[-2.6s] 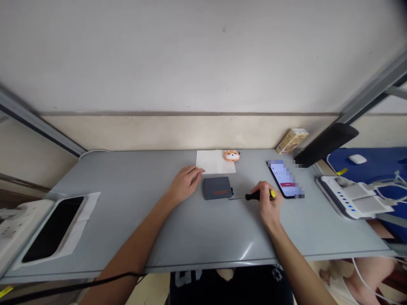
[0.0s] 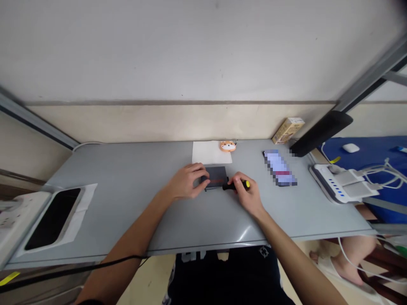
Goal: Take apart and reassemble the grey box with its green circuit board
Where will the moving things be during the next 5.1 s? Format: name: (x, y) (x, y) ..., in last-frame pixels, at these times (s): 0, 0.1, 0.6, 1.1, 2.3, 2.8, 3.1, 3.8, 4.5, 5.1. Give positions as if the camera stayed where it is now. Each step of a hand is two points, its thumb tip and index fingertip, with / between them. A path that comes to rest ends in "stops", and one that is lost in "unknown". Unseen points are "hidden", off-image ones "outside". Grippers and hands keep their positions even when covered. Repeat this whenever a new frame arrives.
black and yellow screwdriver: (231, 186) (230, 188) (238, 179) (245, 177) (228, 165) (232, 164) (229, 172) (226, 176) (242, 160) (242, 157)
grey box cover with red lettering: (216, 176) (216, 177) (215, 176) (215, 176) (200, 183) (201, 184) (201, 184) (204, 184) (202, 186) (199, 182)
left hand: (208, 182)/(209, 180) (207, 180)/(208, 180) (212, 184)/(213, 185) (200, 156)/(199, 156) (196, 168)/(206, 169) (198, 168)/(206, 170) (198, 168)/(205, 171) (211, 184)/(215, 181) (210, 172)/(212, 174) (206, 158)/(205, 158)
right hand: (235, 177)/(230, 187) (235, 177)/(230, 187) (250, 168)/(241, 177) (256, 165)/(245, 174) (230, 153)/(228, 166) (235, 150)/(231, 164) (229, 154)/(227, 170) (224, 158)/(225, 174) (246, 143)/(241, 156) (249, 142)/(244, 153)

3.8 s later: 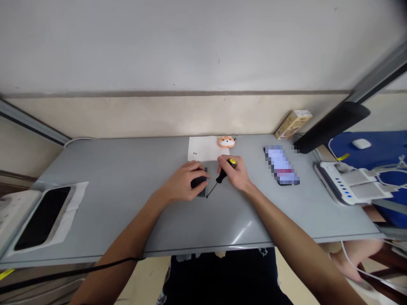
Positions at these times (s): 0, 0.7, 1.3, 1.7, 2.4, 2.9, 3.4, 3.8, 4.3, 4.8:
black and yellow screwdriver: (222, 175) (240, 157) (241, 154) (245, 153) (235, 172) (218, 176) (240, 166) (225, 167) (234, 163) (255, 151)
grey box cover with red lettering: (199, 183) (197, 185) (195, 180) (195, 180) (208, 180) (207, 179) (230, 173) (248, 174) stops
green circuit board: hidden hidden hidden hidden hidden hidden (208, 175) (208, 175) (210, 174) (215, 180)
left hand: (207, 183)/(211, 180) (206, 170)/(207, 172) (202, 154)/(202, 154) (193, 166)/(196, 162) (203, 196)/(205, 174) (208, 194)/(211, 167) (203, 189)/(208, 167) (204, 187)/(209, 167) (212, 184)/(214, 164) (217, 194)/(217, 168)
right hand: (220, 156)/(221, 173) (245, 139)/(240, 153) (249, 138)/(243, 150) (253, 137)/(247, 149) (231, 154)/(237, 171) (220, 163)/(219, 176) (243, 149)/(240, 165) (226, 156)/(226, 170) (242, 148)/(236, 162) (271, 138)/(260, 148)

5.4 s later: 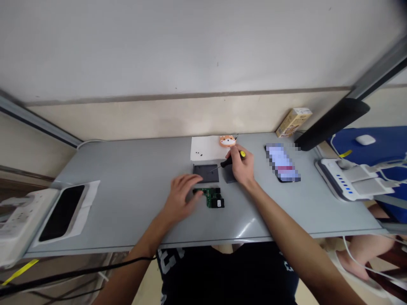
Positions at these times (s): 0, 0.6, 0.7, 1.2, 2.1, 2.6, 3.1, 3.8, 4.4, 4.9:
black and yellow screwdriver: (228, 162) (219, 167) (215, 169) (221, 165) (246, 151) (243, 148) (259, 146) (253, 152) (254, 158) (235, 153)
dark grey box base tray: (206, 173) (206, 173) (206, 173) (206, 173) (206, 173) (206, 173) (211, 172) (199, 171) stops
left hand: (199, 192)/(201, 180) (183, 183)/(187, 181) (183, 183)/(188, 181) (198, 180)/(197, 175) (214, 153)/(214, 153) (219, 156)/(219, 157) (214, 171)/(217, 162) (194, 169)/(199, 168) (215, 188)/(224, 178) (224, 195)/(226, 186)
right hand: (233, 146)/(229, 160) (222, 153)/(219, 166) (217, 156)/(215, 168) (228, 148)/(222, 161) (254, 136)/(248, 146) (254, 133)/(245, 146) (271, 131)/(261, 144) (247, 145)/(255, 158) (254, 144)/(253, 160) (251, 141)/(239, 152)

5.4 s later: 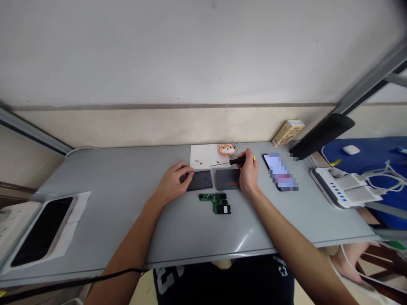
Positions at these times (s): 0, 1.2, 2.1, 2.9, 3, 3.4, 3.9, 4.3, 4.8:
black and yellow screwdriver: (236, 161) (236, 162) (238, 161) (246, 162) (243, 164) (238, 164) (239, 152) (240, 148) (264, 156)
left hand: (192, 172)/(195, 172) (192, 171)/(196, 169) (191, 173)/(195, 175) (186, 170)/(185, 175) (186, 170)/(184, 176) (188, 171)/(182, 179) (188, 171)/(184, 179) stops
right hand: (249, 149)/(239, 158) (250, 150)/(240, 159) (252, 150)/(241, 159) (260, 148)/(249, 159) (256, 148)/(247, 161) (250, 150)/(241, 161) (256, 144)/(244, 152) (260, 142)/(245, 146) (280, 139)/(270, 154)

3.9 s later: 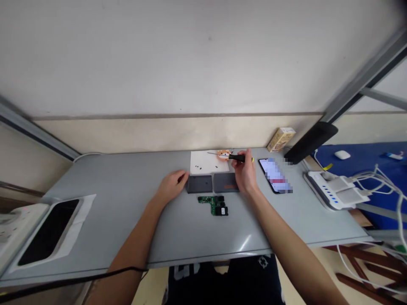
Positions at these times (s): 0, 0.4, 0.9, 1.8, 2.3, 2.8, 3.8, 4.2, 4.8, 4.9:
black and yellow screwdriver: (235, 157) (235, 152) (258, 160) (227, 174) (235, 182) (228, 210) (216, 186) (241, 170) (233, 167) (233, 167)
green circuit board: (216, 204) (216, 204) (216, 204) (216, 204) (216, 204) (211, 201) (204, 184) stops
left hand: (189, 175)/(184, 183) (189, 175)/(185, 183) (191, 176)/(186, 183) (190, 175)/(185, 184) (192, 176)/(187, 184) (187, 182)/(189, 182) (187, 182)/(189, 182) (206, 190)/(209, 178) stops
right hand: (250, 149)/(240, 156) (253, 147)/(240, 151) (271, 144)/(264, 159) (219, 178)/(219, 174) (223, 186)/(223, 185) (217, 213)/(218, 202) (208, 192)/(207, 183) (249, 158)/(237, 164) (235, 158)/(232, 167) (237, 158)/(232, 166)

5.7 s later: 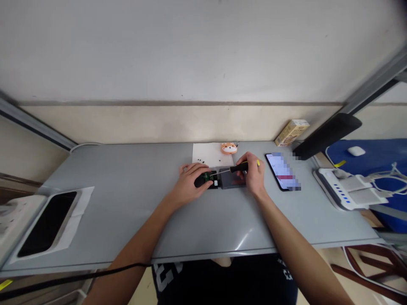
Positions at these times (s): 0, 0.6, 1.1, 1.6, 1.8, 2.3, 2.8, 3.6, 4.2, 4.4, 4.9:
black and yellow screwdriver: (238, 168) (238, 168) (238, 166) (230, 171) (230, 172) (224, 164) (224, 160) (223, 157) (220, 158) (229, 158) (230, 157)
right hand: (247, 154)/(238, 165) (247, 154)/(237, 165) (247, 153)/(242, 160) (229, 164)/(231, 168) (228, 166)/(230, 170) (216, 162)/(223, 167) (216, 154)/(222, 162) (227, 147)/(219, 154) (228, 145)/(220, 150) (227, 147)/(224, 152) (233, 144)/(226, 150)

